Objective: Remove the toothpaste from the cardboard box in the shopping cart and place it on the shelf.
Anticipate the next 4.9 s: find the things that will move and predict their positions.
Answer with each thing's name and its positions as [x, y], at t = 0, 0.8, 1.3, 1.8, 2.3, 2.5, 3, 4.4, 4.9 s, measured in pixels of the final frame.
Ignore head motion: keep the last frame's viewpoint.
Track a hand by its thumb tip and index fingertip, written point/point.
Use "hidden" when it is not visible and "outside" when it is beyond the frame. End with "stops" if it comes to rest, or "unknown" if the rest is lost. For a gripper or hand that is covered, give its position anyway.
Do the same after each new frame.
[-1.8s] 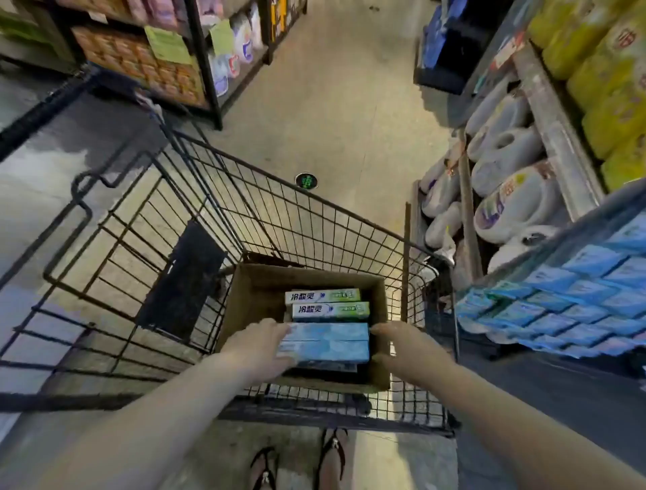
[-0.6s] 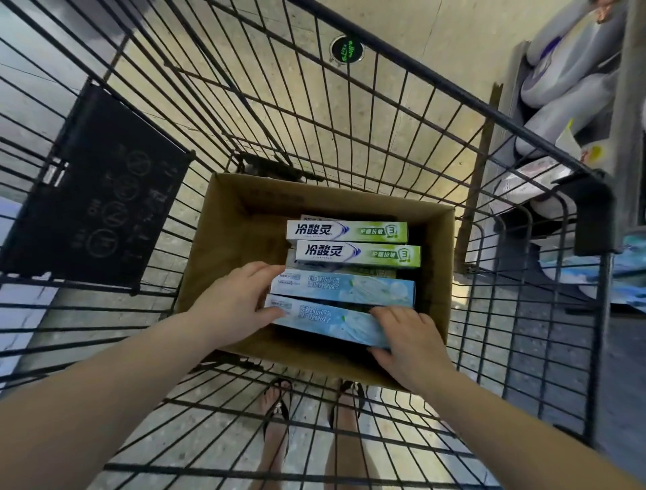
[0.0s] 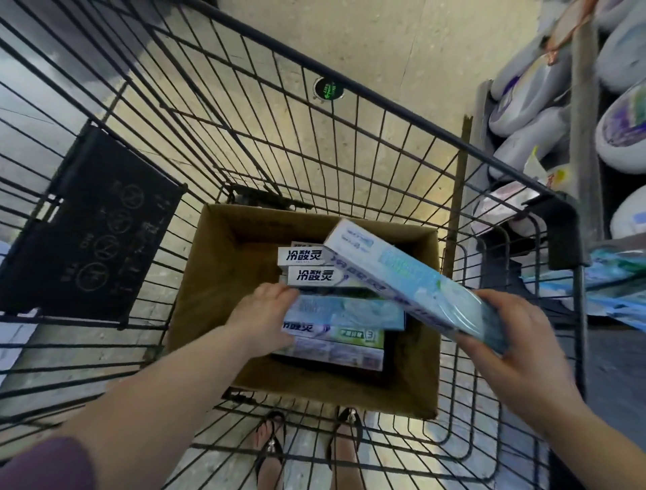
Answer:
light blue toothpaste box: [414, 286] outside hidden hidden hidden hidden hidden outside outside
light blue toothpaste box: [343, 312] [391, 394] hidden hidden hidden hidden hidden hidden hidden
left hand: [297, 335]/[299, 282] [300, 412]/[319, 321] unknown
right hand: [454, 333]/[468, 288] outside unknown

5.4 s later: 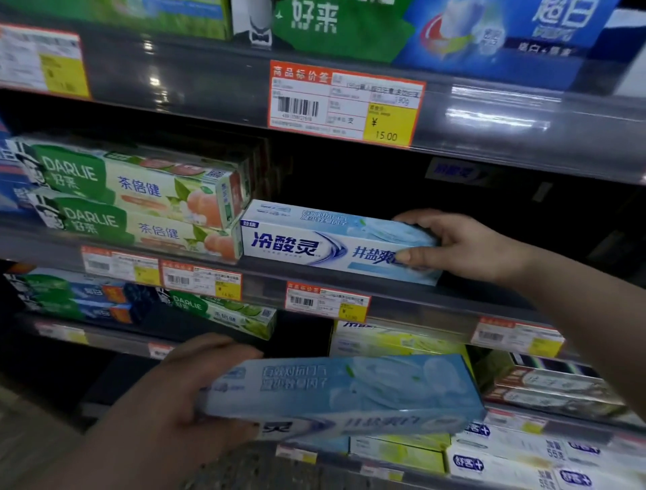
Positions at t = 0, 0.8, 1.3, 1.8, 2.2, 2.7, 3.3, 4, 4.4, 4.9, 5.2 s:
light blue toothpaste box: [341, 242] [347, 258] stops
light blue toothpaste box: [339, 398] [373, 305] [384, 217] [361, 217] [358, 216] [359, 217] [356, 210] stops
left hand: [264, 449]/[274, 351] [276, 340]/[301, 254] [320, 217]/[322, 171] [297, 197]/[303, 161] [275, 242]/[277, 175] [277, 231]/[284, 169] [258, 384]/[249, 302] unknown
right hand: [396, 257]/[384, 227] [487, 232]/[458, 202] [518, 256]/[481, 233] [451, 256]/[453, 230] [446, 261]/[437, 227] [437, 260]/[437, 229] [450, 327]/[463, 240] unknown

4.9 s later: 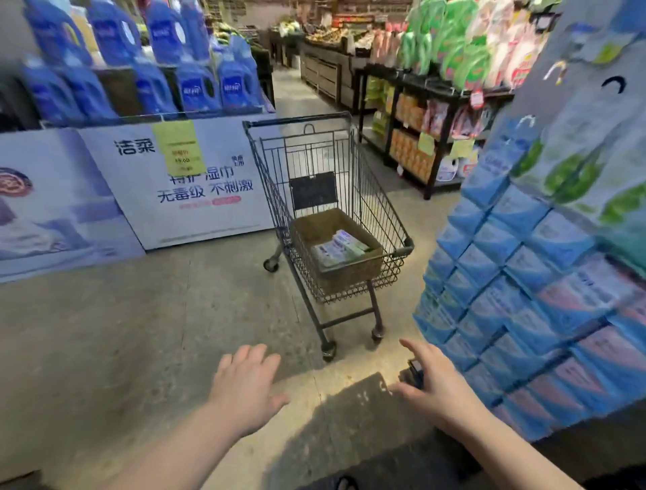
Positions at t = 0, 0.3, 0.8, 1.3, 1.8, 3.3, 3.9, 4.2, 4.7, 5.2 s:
green and white toothpaste box: [348, 245] [348, 245] [348, 245] [348, 245] [348, 245] [366, 203] [388, 185] [394, 236] outside hidden
green and white toothpaste box: [353, 240] [353, 240] [353, 240] [353, 240] [353, 240] [341, 220] [360, 210] [376, 272] outside hidden
left hand: [296, 392]/[284, 351] [310, 288]/[301, 265] [318, 217]/[317, 205] [328, 207]/[332, 201] [337, 225]/[342, 218] [334, 218]/[342, 214] [352, 202]/[370, 199] [369, 250]/[395, 249] outside unknown
right hand: [386, 379]/[396, 333] [367, 270]/[375, 243] [355, 215]/[365, 199] [351, 217]/[358, 211] [350, 244]/[360, 239] [365, 211]/[374, 206] [377, 198]/[397, 205] [371, 264]/[405, 275] unknown

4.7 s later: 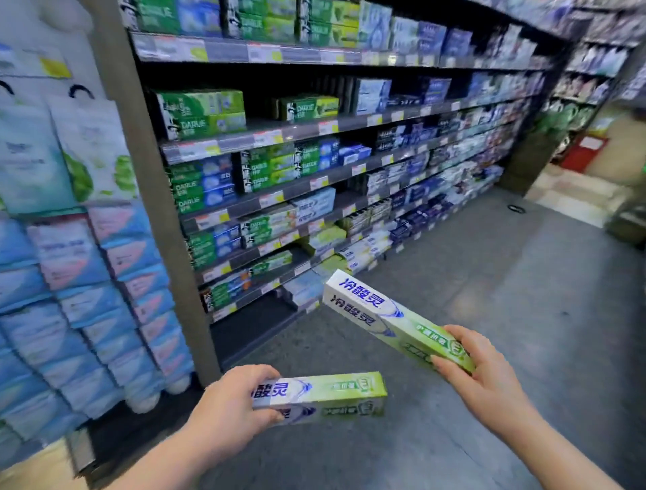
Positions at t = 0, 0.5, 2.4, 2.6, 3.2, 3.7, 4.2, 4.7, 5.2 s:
green and white toothpaste box: [398, 323] [444, 234] [348, 194] [344, 196] [340, 201] stops
green and white toothpaste box: [318, 397] [388, 274] [372, 215] [371, 216] [365, 214] [359, 196] [347, 189] stops
left hand: [282, 419]/[282, 393] [370, 276]/[368, 259] [371, 218]/[364, 215] [372, 221]/[365, 213] [370, 214]/[356, 213] [362, 198]/[352, 194] [346, 190]/[338, 183] [346, 191]/[340, 182] [348, 205]/[334, 201]
right hand: [429, 360]/[429, 335] [466, 251]/[467, 235] [360, 190]/[353, 183] [357, 192]/[349, 185] [354, 195]/[345, 188] [373, 190]/[365, 184] [377, 209]/[373, 203] [371, 206]/[368, 202] [363, 198]/[359, 187]

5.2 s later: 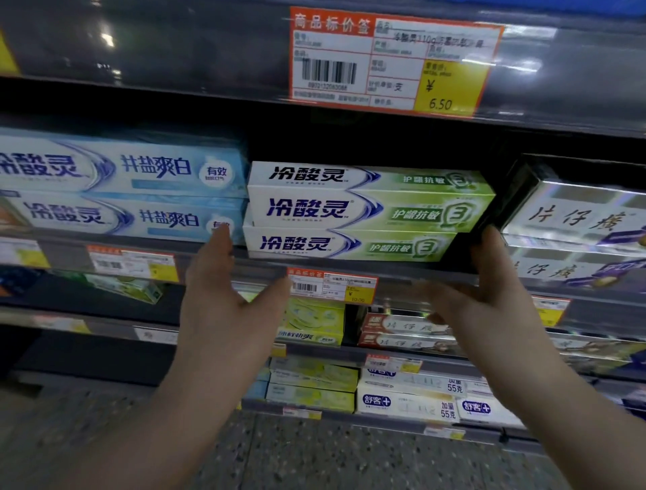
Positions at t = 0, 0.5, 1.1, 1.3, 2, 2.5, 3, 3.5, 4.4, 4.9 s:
green and white toothpaste box: [348, 243] [359, 245] [362, 235] [361, 224] [357, 211] [360, 177] [360, 177] hidden hidden hidden
green and white toothpaste box: [365, 198] [368, 196] [373, 191] [370, 181] [364, 167] [363, 137] [363, 137] hidden hidden hidden
left hand: [285, 268]/[224, 209] [298, 259]/[309, 237] [303, 253]/[310, 217] [306, 245]/[314, 212] [311, 244]/[287, 197] outside/[115, 392] unknown
right hand: [416, 277]/[445, 217] [420, 277]/[439, 222] [420, 285]/[461, 224] [411, 279]/[420, 226] [414, 276]/[432, 208] outside/[319, 321] unknown

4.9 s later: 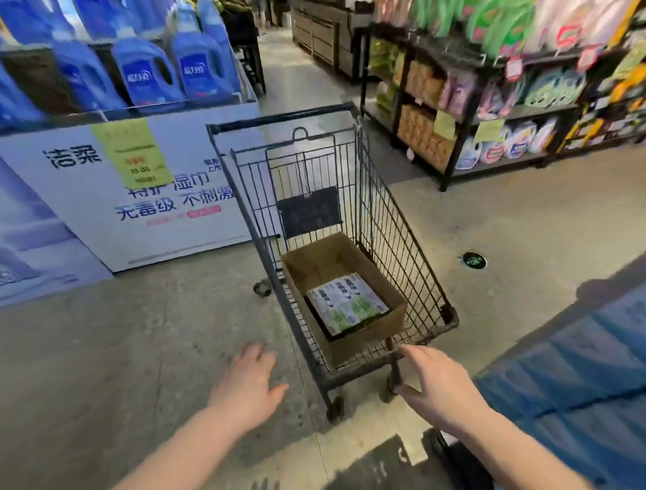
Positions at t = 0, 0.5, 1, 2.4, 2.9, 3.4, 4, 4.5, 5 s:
green and white toothpaste box: [323, 312] [323, 312] [323, 312] [339, 295] [355, 283] [357, 273] [402, 290] hidden hidden
green and white toothpaste box: [333, 307] [333, 307] [333, 307] [333, 307] [329, 313] [331, 293] [353, 295] outside hidden
left hand: [291, 377]/[279, 343] [311, 278]/[313, 258] [317, 270]/[329, 264] [321, 285]/[334, 283] [319, 296]/[332, 296] [320, 280]/[332, 278] [334, 265]/[359, 277] outside unknown
right hand: [395, 382]/[393, 340] [363, 297]/[366, 283] [342, 311]/[345, 305] [340, 303]/[354, 295] [354, 291]/[372, 287] [355, 280]/[369, 279] [384, 308]/[413, 322] unknown

